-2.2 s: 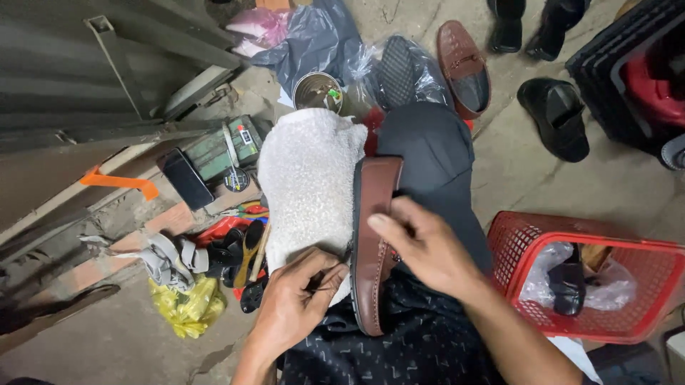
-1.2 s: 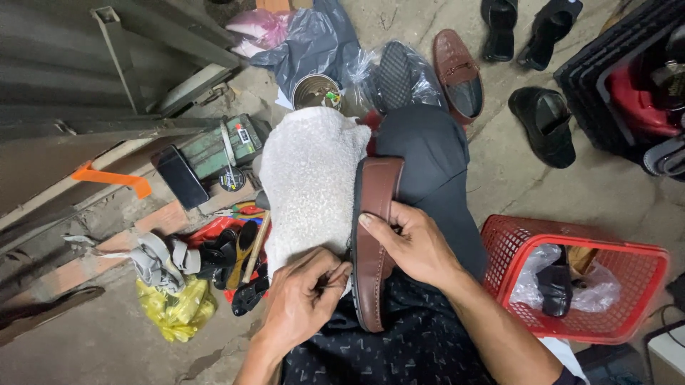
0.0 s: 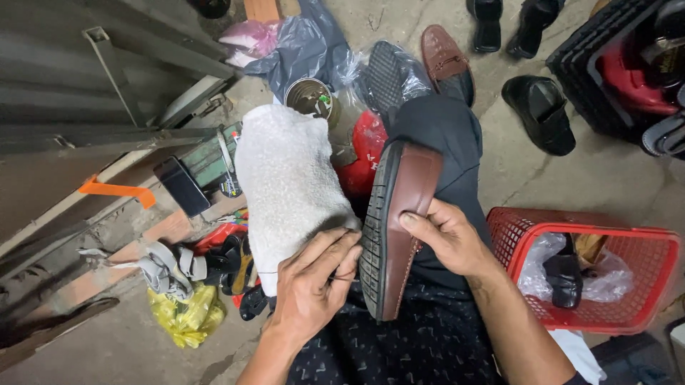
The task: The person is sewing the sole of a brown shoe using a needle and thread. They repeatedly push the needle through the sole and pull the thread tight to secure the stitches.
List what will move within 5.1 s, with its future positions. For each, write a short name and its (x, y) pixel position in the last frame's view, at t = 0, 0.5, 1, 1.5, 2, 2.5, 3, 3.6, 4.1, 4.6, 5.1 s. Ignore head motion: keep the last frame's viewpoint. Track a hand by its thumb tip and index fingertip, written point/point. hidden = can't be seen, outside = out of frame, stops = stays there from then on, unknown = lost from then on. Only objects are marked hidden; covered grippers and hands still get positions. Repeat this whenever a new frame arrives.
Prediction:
brown leather loafer: (396, 230) (393, 229) (395, 228) (392, 227) (366, 232) (365, 235) (370, 242) (370, 242) (370, 242) (370, 242) (374, 216)
stitching awl needle: (334, 276) (344, 263) (346, 260) (320, 275) (150, 350) (137, 381) (287, 300) (312, 301) (324, 300) (278, 271) (271, 295)
black thread: hidden hidden hidden (353, 245) (307, 248) (313, 247) (319, 250) (305, 263) (302, 257) (315, 244) (295, 268)
left hand: (359, 252)/(360, 234) (363, 238)/(367, 222) (364, 236)/(366, 228) (332, 266)/(330, 274) (109, 329)/(112, 357) (104, 348)/(115, 357) (308, 280)/(300, 245) (318, 281)/(338, 256) (321, 272)/(343, 252) (296, 267)/(284, 243) (279, 305)/(277, 266)
right hand: (407, 219)/(392, 215) (403, 219)/(389, 215) (404, 219)/(390, 212) (401, 219)/(390, 219) (359, 211)/(355, 224) (362, 223)/(389, 227) (407, 219)/(431, 232) (496, 149)/(494, 165) (470, 119)/(478, 146) (395, 217)/(385, 211) (371, 247)/(359, 237)

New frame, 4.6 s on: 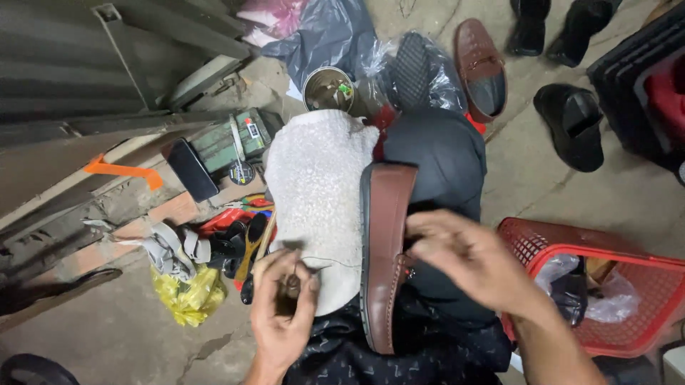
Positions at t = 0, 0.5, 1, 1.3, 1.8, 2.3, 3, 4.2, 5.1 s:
brown leather loafer: (383, 255) (392, 234) (393, 242) (393, 242) (384, 247) (380, 245) (378, 237) (355, 267) (365, 271)
stitching awl needle: (290, 287) (283, 316) (342, 315) (345, 307) (331, 298) (341, 287) (349, 284) (309, 286) (331, 282)
black thread: (330, 261) (303, 292) stops
left hand: (308, 282)/(298, 258) (290, 327)/(290, 286) (326, 342)/(343, 313) (326, 336)/(345, 307) (314, 323)/(337, 296) (313, 323)/(344, 298) (349, 310)/(356, 264) (296, 294)/(308, 287) (314, 299)/(330, 284)
right hand: (419, 245)/(408, 236) (389, 272)/(377, 259) (389, 280)/(376, 269) (389, 280)/(378, 272) (375, 276)/(366, 268) (369, 269)/(373, 281) (367, 256)/(390, 268) (410, 264)/(408, 254) (380, 261)/(367, 265)

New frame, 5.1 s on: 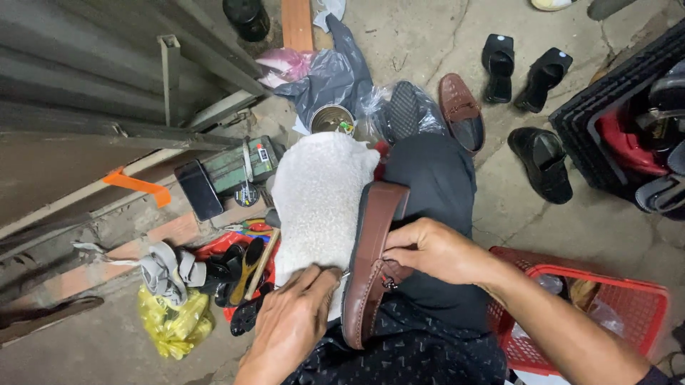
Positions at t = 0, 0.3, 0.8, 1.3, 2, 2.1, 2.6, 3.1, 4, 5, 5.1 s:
stitching awl needle: (338, 277) (342, 280) (344, 281) (345, 282) (338, 285) (337, 282) (323, 277) (277, 289) (290, 291) (289, 331) (273, 326)
black thread: (314, 276) (314, 276) (314, 276) (314, 276) (314, 276) (308, 277) (337, 267) (319, 277) (329, 276) (320, 289) (324, 289)
left hand: (322, 292)/(337, 279) (322, 293)/(343, 275) (320, 301)/(346, 272) (320, 307)/(347, 278) (322, 296)/(342, 281) (320, 297)/(340, 283) (347, 284)/(310, 283) (302, 293)/(269, 300) (309, 288)/(313, 275) (316, 319)/(294, 349) (304, 309)/(289, 336)
right hand: (384, 256)/(371, 261) (389, 259)/(368, 271) (386, 264)/(364, 271) (382, 273)/(365, 278) (391, 257)/(370, 271) (391, 255)/(375, 269) (391, 251)/(384, 265) (384, 251)/(364, 254) (364, 247)/(370, 250) (355, 243)/(384, 258) (357, 244)/(393, 256)

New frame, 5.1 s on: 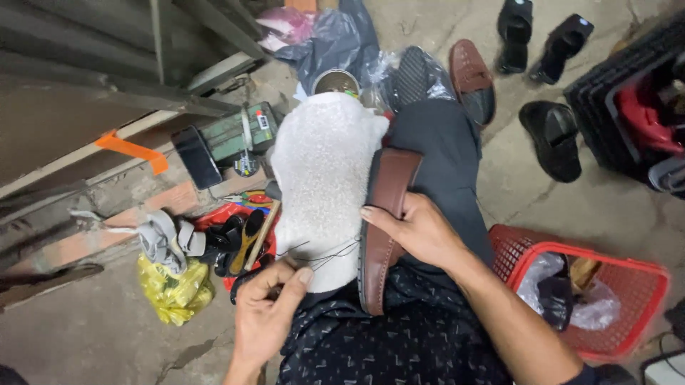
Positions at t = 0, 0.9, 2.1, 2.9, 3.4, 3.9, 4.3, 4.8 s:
brown leather loafer: (383, 230) (386, 226) (399, 230) (409, 228) (387, 231) (392, 226) (398, 224) (386, 226)
stitching awl needle: (276, 290) (310, 254) (344, 301) (359, 263) (302, 275) (310, 253) (310, 246) (274, 286)
black thread: (330, 253) (338, 230) (304, 241) (300, 240) (344, 255) (355, 234) (359, 232) (337, 250)
left hand: (308, 274)/(292, 301) (324, 239)/(306, 194) (369, 270)/(350, 291) (361, 243)/(370, 229) (333, 272)/(340, 270) (342, 248)/(348, 248) (339, 245)/(343, 248) (290, 293)/(288, 301)
right hand: (364, 212)/(400, 225) (432, 227)/(453, 236) (387, 214)/(409, 235) (402, 213)/(412, 235) (371, 218)/(406, 231) (382, 209)/(403, 228) (391, 206)/(402, 226) (375, 210)/(416, 223)

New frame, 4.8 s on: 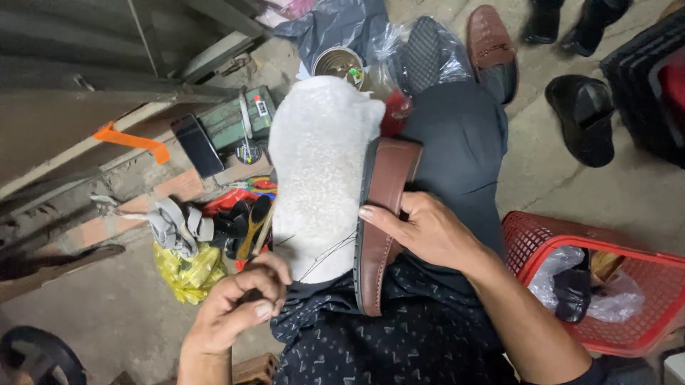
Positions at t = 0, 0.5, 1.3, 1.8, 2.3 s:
stitching awl needle: (255, 296) (168, 298) (118, 301) (327, 271) (336, 275)
black thread: (324, 255) (314, 236) (311, 252) (336, 237) (314, 247)
left hand: (270, 304)/(271, 310) (156, 271)/(154, 264) (118, 298)/(115, 297) (331, 262)/(344, 246) (344, 256)/(353, 254)
right hand: (365, 213)/(409, 227) (368, 216)/(391, 228) (528, 181)/(530, 206) (531, 132)/(516, 155) (510, 148)/(501, 169)

